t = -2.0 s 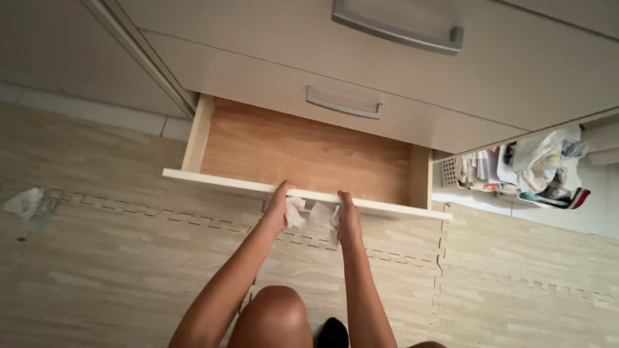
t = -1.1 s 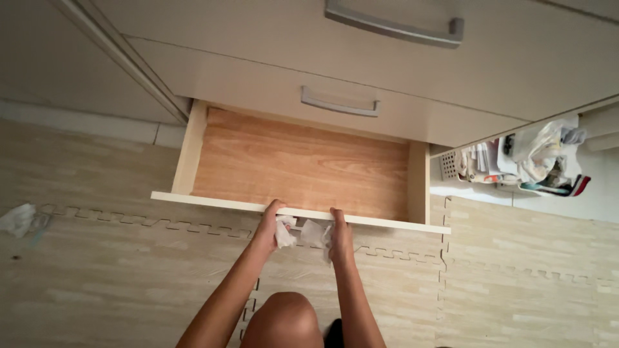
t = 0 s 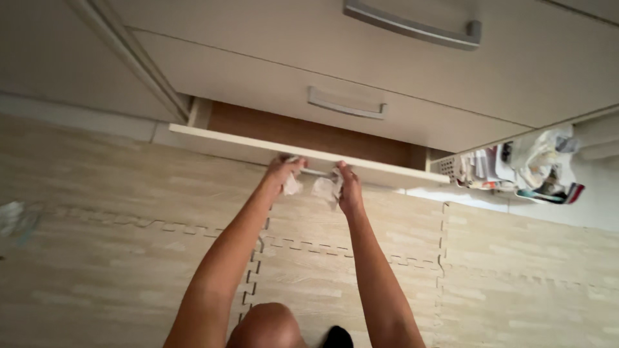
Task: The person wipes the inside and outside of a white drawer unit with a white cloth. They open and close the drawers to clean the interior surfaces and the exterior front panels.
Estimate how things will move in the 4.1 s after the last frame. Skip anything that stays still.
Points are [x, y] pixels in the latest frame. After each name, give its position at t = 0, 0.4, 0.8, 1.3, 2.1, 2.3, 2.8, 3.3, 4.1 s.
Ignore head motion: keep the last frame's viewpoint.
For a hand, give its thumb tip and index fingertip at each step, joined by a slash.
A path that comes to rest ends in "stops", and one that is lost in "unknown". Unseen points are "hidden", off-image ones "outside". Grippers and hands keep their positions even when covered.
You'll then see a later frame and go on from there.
white drawer with wooden base: [311, 148] [319, 139] [318, 135] [308, 157] [299, 111] [297, 111] [297, 137] [303, 146] [297, 143]
crumpled white cloth: [328, 189] [327, 166] [332, 166] [333, 183] [301, 210] [303, 210] [308, 211] [317, 207] [321, 203]
crumpled white cloth: [292, 182] [295, 163] [298, 160] [299, 176] [266, 208] [267, 207] [273, 209] [280, 203] [280, 198]
left hand: [304, 159]/[305, 158] [296, 140]/[300, 142] [300, 134]/[303, 136] [290, 144]/[294, 147] [268, 173]/[273, 178] [269, 173]/[274, 179] [270, 175]/[275, 181] [277, 167]/[282, 173] [282, 163]/[283, 165]
right hand: [343, 165]/[335, 166] [344, 151]/[337, 155] [347, 144]/[338, 149] [347, 161]/[332, 165] [322, 185]/[313, 192] [325, 183]/[316, 191] [327, 182]/[318, 193] [336, 177]/[327, 182] [336, 171]/[326, 179]

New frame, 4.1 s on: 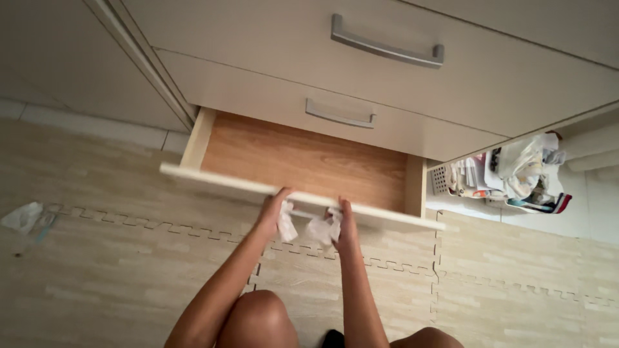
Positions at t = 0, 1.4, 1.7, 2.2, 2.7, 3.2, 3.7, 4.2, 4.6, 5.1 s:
white drawer with wooden base: [306, 172] [299, 151] [299, 151] [299, 151] [299, 151] [299, 151] [299, 151] [299, 151] hidden hidden
crumpled white cloth: [324, 228] [336, 202] [354, 180] [474, 99] [208, 12] [206, 30] [322, 37] [380, 100] [300, 156] [291, 178]
crumpled white cloth: [286, 222] [326, 195] hidden hidden hidden hidden hidden hidden hidden hidden
left hand: [290, 189]/[290, 192] [318, 176]/[329, 177] [347, 178]/[340, 161] [331, 160]/[329, 129] [320, 140]/[329, 111] [317, 139]/[323, 110] [239, 67]/[236, 61] outside [130, 37]/[91, 53] [166, 105]/[149, 111]
right hand: [339, 199]/[330, 206] [351, 191]/[330, 183] [360, 182]/[352, 174] [441, 102]/[489, 94] [232, 44]/[191, 21] [228, 53]/[185, 37] [321, 66]/[300, 31] [377, 103]/[374, 95] [315, 146]/[307, 142] [299, 172]/[291, 163]

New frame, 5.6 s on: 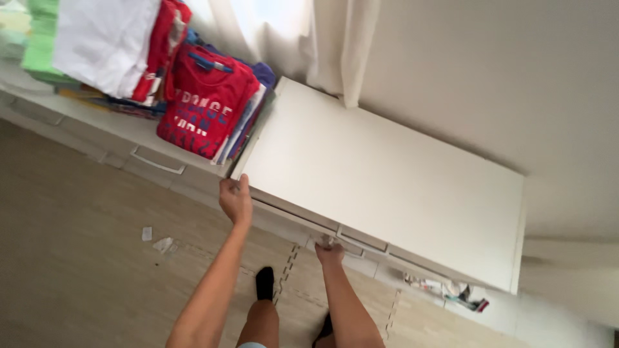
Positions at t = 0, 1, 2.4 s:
crumpled white cloth: [327, 241] [335, 256] hidden
white drawer unit: [382, 190] [398, 200] [402, 230]
left hand: [244, 175]/[237, 182] [243, 202]/[237, 215] [308, 130]/[302, 134]
right hand: [338, 237]/[329, 230] [346, 235]/[340, 235] [281, 235]/[269, 218]

